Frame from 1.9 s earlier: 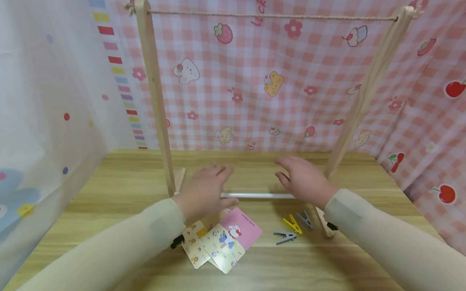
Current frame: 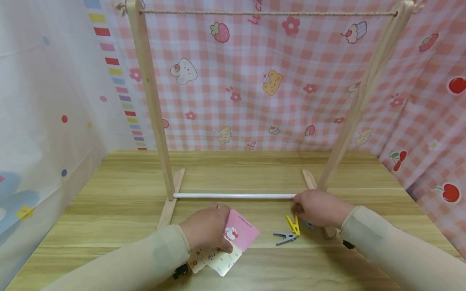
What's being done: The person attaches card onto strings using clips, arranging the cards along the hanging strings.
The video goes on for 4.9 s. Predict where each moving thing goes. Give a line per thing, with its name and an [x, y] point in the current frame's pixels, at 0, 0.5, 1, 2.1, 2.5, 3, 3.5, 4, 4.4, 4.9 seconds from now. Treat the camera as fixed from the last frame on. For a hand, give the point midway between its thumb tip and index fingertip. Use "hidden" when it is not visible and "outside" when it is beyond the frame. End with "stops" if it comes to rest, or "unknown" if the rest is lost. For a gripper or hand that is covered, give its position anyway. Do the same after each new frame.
pink and yellow rabbit card: [234, 237] [234, 235] [233, 236] [230, 235] [227, 235] [225, 236] [223, 235] [223, 227] [223, 222] [222, 222]
gray clothespin: [309, 225] hidden hidden hidden hidden hidden hidden hidden [289, 196] [286, 196]
left hand: [230, 227] [231, 229] [230, 228] [227, 229] [226, 222] [226, 216] [225, 215] [224, 207] [224, 202] [223, 202]
right hand: [292, 211] [292, 212] [291, 208] [289, 206] [288, 204] [289, 201] [285, 199] [282, 197] [279, 196] [277, 196]

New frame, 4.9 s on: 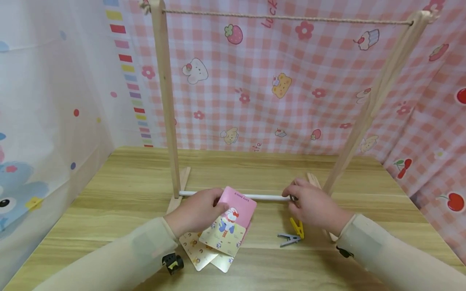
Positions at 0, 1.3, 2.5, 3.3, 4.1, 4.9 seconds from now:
gray clothespin: [292, 198] [284, 198] [276, 198] [272, 198] [268, 204] [263, 209]
right hand: [282, 198] [277, 199] [269, 196] [265, 196] [263, 200] [258, 205]

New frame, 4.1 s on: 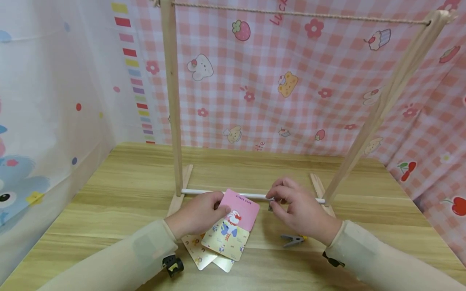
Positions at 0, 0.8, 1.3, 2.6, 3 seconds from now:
pink and yellow rabbit card: [232, 225] [232, 226] [231, 223] [234, 171] [238, 146]
gray clothespin: [272, 204] [266, 209] [266, 208] [259, 154] [265, 121]
left hand: [229, 206] [229, 206] [231, 204] [233, 159] [233, 131]
right hand: [266, 200] [261, 205] [261, 202] [261, 152] [270, 121]

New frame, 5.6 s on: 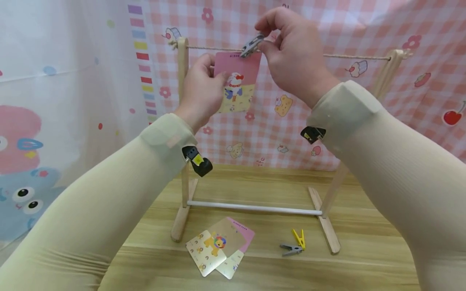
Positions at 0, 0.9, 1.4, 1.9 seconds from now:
gray clothespin: [252, 46] [247, 55] [247, 58] [246, 51]
left hand: [226, 72] [224, 74] [225, 76] [228, 81]
right hand: [255, 42] [251, 52] [251, 54] [254, 54]

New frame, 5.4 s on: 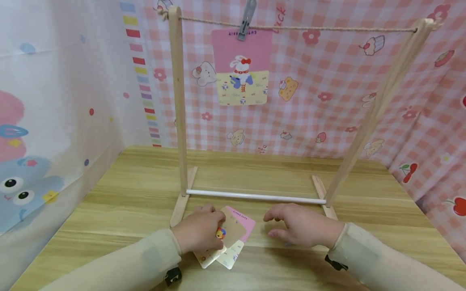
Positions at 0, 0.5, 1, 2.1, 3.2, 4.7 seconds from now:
right hand: [264, 223] [264, 224] [262, 227] [261, 229] [257, 224] [280, 228]

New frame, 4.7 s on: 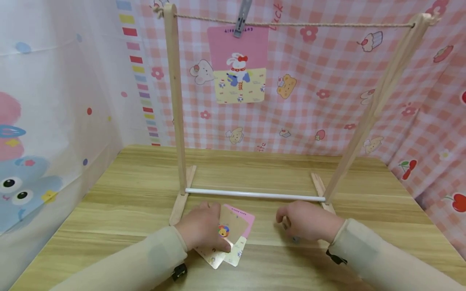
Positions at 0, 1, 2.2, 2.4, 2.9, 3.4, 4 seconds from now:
tan and yellow lion card: [224, 235] [220, 241] [216, 240] [210, 242] [208, 243] [208, 242] [208, 236]
pink and yellow rabbit card: [240, 241] [238, 242] [233, 242] [228, 243] [225, 244] [228, 247] [223, 245]
gray clothespin: [295, 238] [276, 218] [273, 216] stops
left hand: [225, 227] [229, 220] [227, 220] [225, 220] [222, 220] [225, 223] [221, 211]
right hand: [279, 226] [271, 217] stops

